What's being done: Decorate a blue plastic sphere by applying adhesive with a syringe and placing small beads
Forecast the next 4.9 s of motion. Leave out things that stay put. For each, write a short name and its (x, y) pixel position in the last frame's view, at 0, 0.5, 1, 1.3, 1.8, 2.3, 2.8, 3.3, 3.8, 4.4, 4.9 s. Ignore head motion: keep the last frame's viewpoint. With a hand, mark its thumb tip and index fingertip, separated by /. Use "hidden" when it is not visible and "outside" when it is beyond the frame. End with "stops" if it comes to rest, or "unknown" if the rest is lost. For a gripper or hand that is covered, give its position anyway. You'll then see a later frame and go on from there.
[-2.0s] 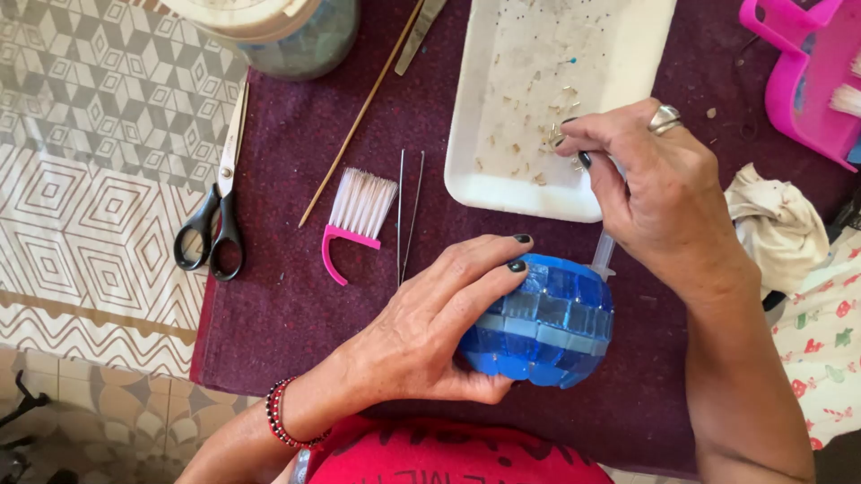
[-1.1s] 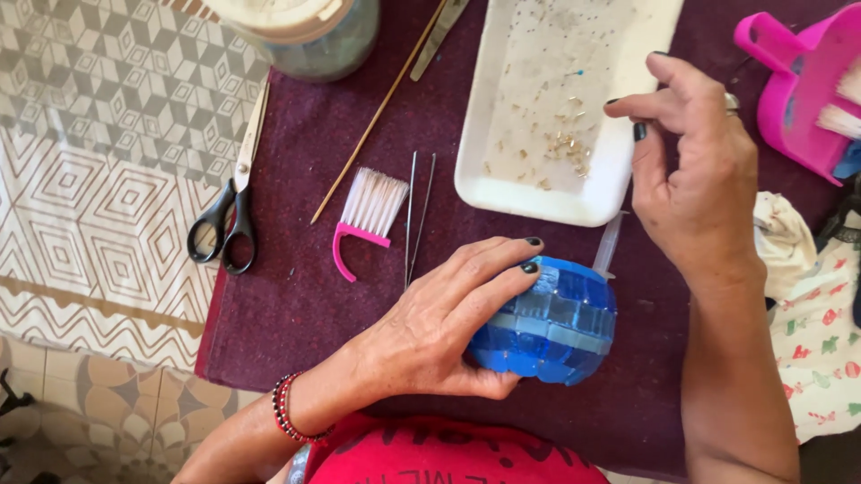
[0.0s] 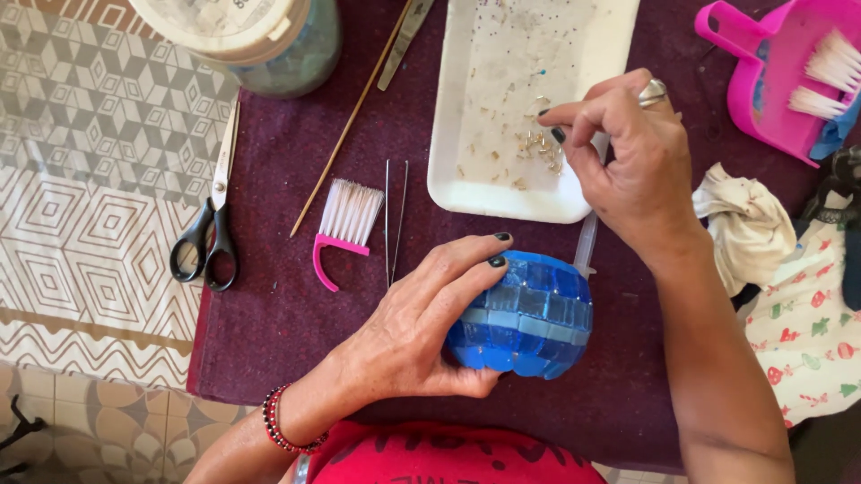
blue mosaic sphere: (518, 315) (516, 315) (517, 319) (515, 321) (499, 301) (490, 299) stops
small gold bead: hidden hidden (539, 106) (550, 167) (575, 296) hidden hidden hidden hidden hidden hidden
left hand: (501, 363)/(501, 270) (499, 361)/(501, 270) (501, 364)/(505, 274) (504, 368)/(505, 276) (486, 337)/(477, 233) (488, 336)/(474, 228) stops
right hand: (583, 130)/(583, 140) (580, 121)/(575, 120) (573, 120)/(608, 98) (618, 124)/(637, 97) (630, 276)/(673, 257) (589, 326)/(638, 318) (583, 327)/(625, 341) (569, 346)/(612, 370) (530, 383)/(575, 383) (551, 359)/(602, 391) (556, 362)/(622, 400)

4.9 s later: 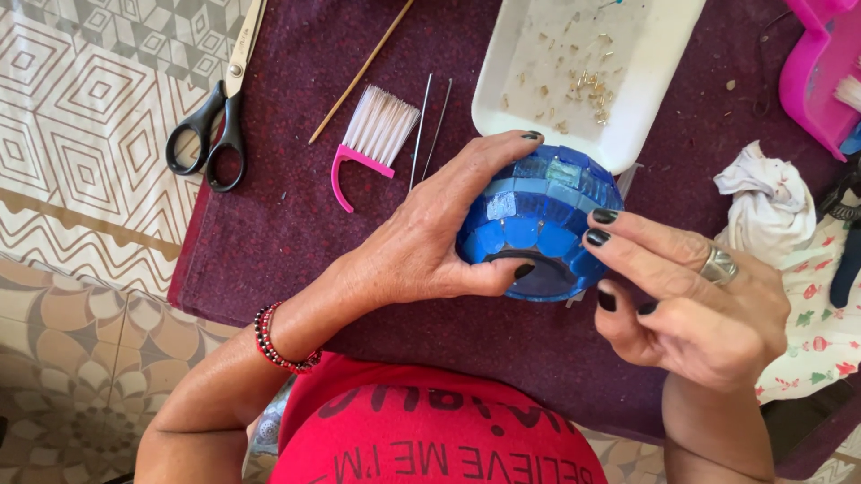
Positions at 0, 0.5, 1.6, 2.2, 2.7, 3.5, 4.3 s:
right hand: (607, 292)/(667, 338) (574, 308)/(622, 325) (572, 339)/(626, 335) (572, 328)/(627, 328) (561, 329)/(622, 317) (525, 296)/(600, 305) (583, 387)/(646, 315)

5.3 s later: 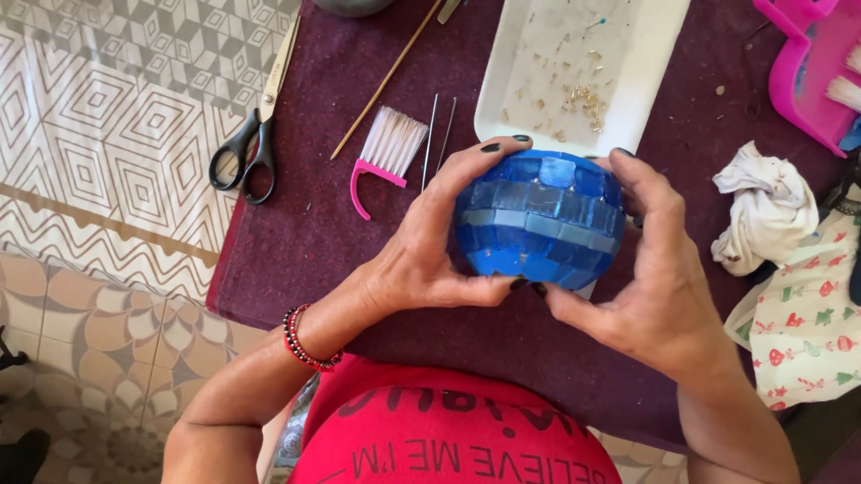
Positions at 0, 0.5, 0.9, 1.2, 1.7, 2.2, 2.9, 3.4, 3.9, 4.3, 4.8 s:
blue mosaic sphere: (540, 222) (557, 195) (578, 186) (557, 198) (524, 204) (528, 218) stops
clear plastic syringe: (587, 290) (587, 290) (587, 290) (587, 290) (587, 290) (631, 242) (738, 193) (706, 186) (706, 202) (702, 218) (696, 224)
left hand: (520, 276)/(499, 158) (525, 313)/(460, 127) (533, 296)/(486, 132) (524, 281)/(491, 132) (499, 255)/(473, 138) (507, 262)/(501, 154) (519, 251)/(512, 143) stops
right hand: (547, 290)/(626, 161) (564, 274)/(634, 148) (579, 255)/(638, 149) (544, 266)/(583, 167) (554, 311)/(654, 222) (620, 256)/(647, 208) (852, 176)/(800, 233) (821, 177)/(760, 234) (636, 286)/(741, 246) (611, 291)/(723, 276) (615, 282)/(719, 288)

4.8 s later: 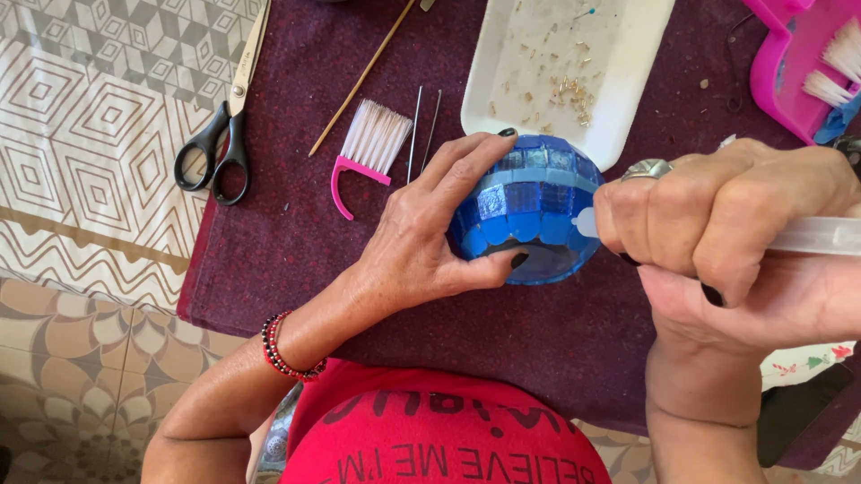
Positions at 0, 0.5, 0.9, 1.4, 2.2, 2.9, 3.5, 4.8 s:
clear plastic syringe: (720, 230) (720, 234) (725, 228) (786, 166) (610, 174) stops
right hand: (625, 288)/(735, 294) (612, 297)/(735, 295) (620, 296)/(740, 287) (813, 151)/(797, 87) (664, 140)/(675, 119) (589, 105)/(597, 46) (581, 92)/(583, 87) (621, 232)/(635, 264)

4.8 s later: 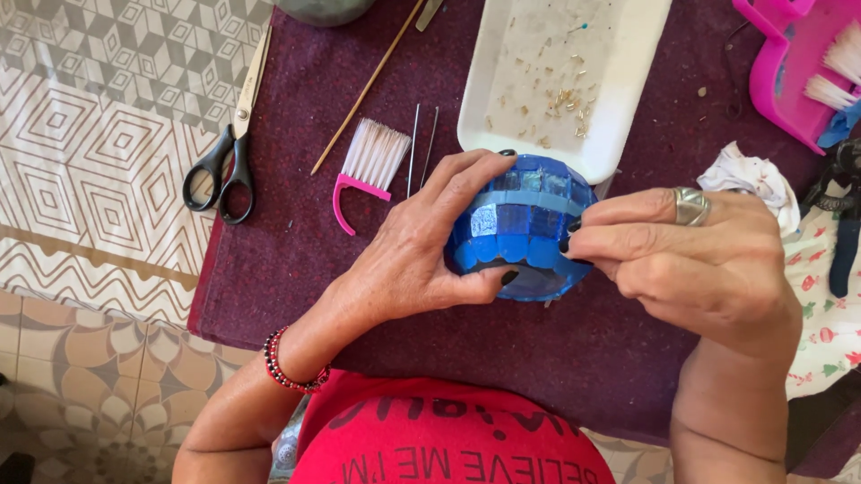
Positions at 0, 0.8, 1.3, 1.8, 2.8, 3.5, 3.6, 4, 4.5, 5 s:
blue mosaic sphere: (521, 227) (524, 226) (522, 227) (526, 227) (535, 229) (538, 233) (542, 230) (557, 225) (545, 225) (536, 221)
left hand: (501, 275)/(509, 163) (503, 275)/(510, 160) (502, 271)/(508, 162) (506, 271)/(512, 160) (509, 284)/(509, 180) (523, 307)/(463, 145) (524, 315)/(463, 146) (523, 296)/(495, 153) (503, 275)/(489, 158) (511, 279)/(474, 158)
right hand: (610, 255)/(627, 284) (568, 302)/(578, 317) (528, 291)/(557, 301) (545, 324)/(604, 321) (529, 322)/(560, 282) (541, 290)/(615, 164) (544, 286)/(625, 157) (561, 303)/(653, 171) (541, 285)/(631, 168) (541, 292)/(604, 156)

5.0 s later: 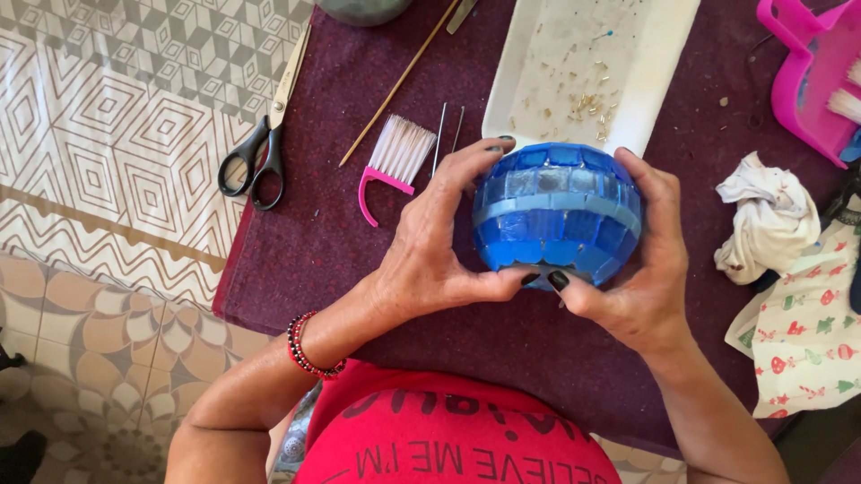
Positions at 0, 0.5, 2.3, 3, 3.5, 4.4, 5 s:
blue mosaic sphere: (557, 216) (548, 223) (544, 232) stops
clear plastic syringe: hidden hidden (705, 250) (743, 241) (731, 242) (723, 248) (722, 254)
left hand: (530, 272)/(501, 154) (529, 267)/(505, 165) (533, 276)/(517, 175) stops
right hand: (559, 286)/(625, 158) (549, 285)/(610, 180) (810, 270)/(842, 270) (668, 304)/(719, 219) (639, 285)/(697, 234) (678, 252)/(687, 249) (710, 249)/(688, 266)

